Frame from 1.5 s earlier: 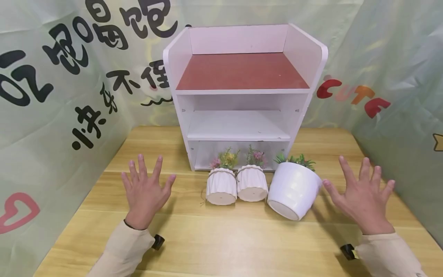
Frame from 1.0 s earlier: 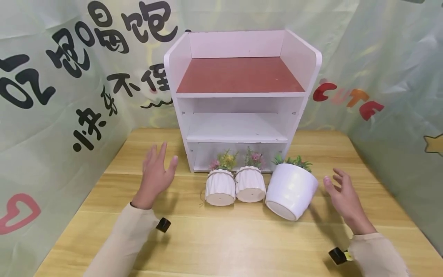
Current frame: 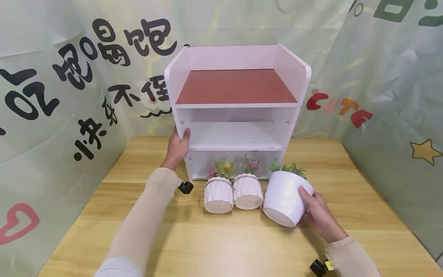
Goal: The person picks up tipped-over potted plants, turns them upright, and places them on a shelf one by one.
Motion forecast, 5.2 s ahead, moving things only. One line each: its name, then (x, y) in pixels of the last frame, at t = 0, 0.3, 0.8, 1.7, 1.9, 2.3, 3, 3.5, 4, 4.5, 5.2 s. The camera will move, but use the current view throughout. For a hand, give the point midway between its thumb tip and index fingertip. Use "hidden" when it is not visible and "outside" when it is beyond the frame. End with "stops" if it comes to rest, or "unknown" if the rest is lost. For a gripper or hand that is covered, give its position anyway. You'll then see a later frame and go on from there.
large white pot with orange flowers: (287, 197) (287, 196) (292, 196) (298, 193) (298, 192) (299, 189) (302, 186) (302, 184) (302, 179) (302, 175) (303, 171)
right hand: (307, 188) (310, 190) (313, 191) (319, 188) (319, 187) (321, 184) (325, 181) (323, 179) (324, 176) (323, 174) (324, 169)

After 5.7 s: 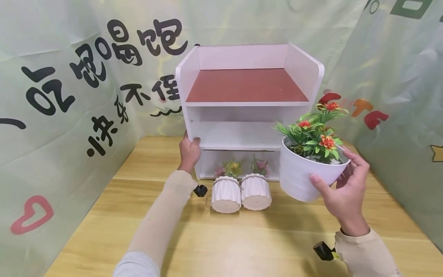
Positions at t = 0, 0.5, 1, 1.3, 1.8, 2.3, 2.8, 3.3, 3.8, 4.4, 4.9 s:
large white pot with orange flowers: (311, 165) (310, 161) (313, 156) (313, 153) (315, 147) (314, 142) (314, 136) (313, 125) (312, 117) (314, 106) (311, 97)
right hand: (334, 165) (333, 160) (335, 154) (336, 151) (338, 145) (338, 139) (336, 133) (335, 119) (334, 110) (340, 96) (338, 86)

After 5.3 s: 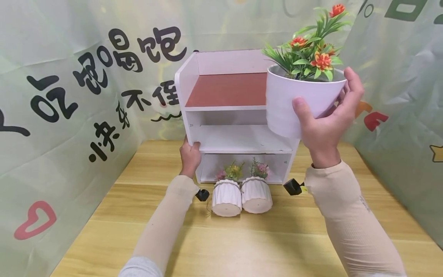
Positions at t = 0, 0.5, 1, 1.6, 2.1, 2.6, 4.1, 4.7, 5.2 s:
large white pot with orange flowers: (305, 92) (300, 84) (299, 76) (295, 71) (291, 71) (287, 69) (281, 62) stops
right hand: (329, 82) (323, 72) (322, 63) (310, 61) (301, 62) (290, 59) (274, 57) stops

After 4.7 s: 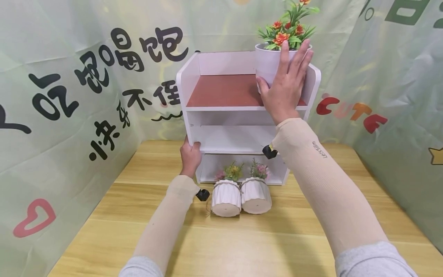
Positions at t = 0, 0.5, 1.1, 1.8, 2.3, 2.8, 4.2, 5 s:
right hand: (275, 58) (276, 57) (277, 59) (281, 73) (285, 87) (284, 104) (287, 138) (284, 155)

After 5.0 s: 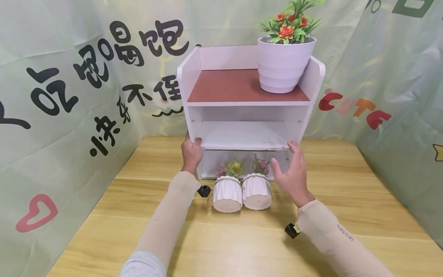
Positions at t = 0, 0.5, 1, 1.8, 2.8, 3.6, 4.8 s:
right hand: (286, 151) (283, 159) (278, 167) (273, 174) (264, 179) (265, 181) (267, 182)

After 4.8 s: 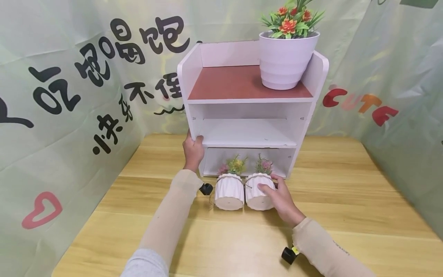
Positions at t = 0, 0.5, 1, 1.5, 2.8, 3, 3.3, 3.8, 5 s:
small ribbed white pot with pink flowers: (260, 189) (261, 190) (262, 191) (263, 192) (263, 194) (264, 194) (266, 193) (267, 191) (272, 187)
right hand: (269, 180) (270, 181) (271, 182) (272, 184) (273, 184) (273, 185) (276, 183) (277, 182) (281, 182)

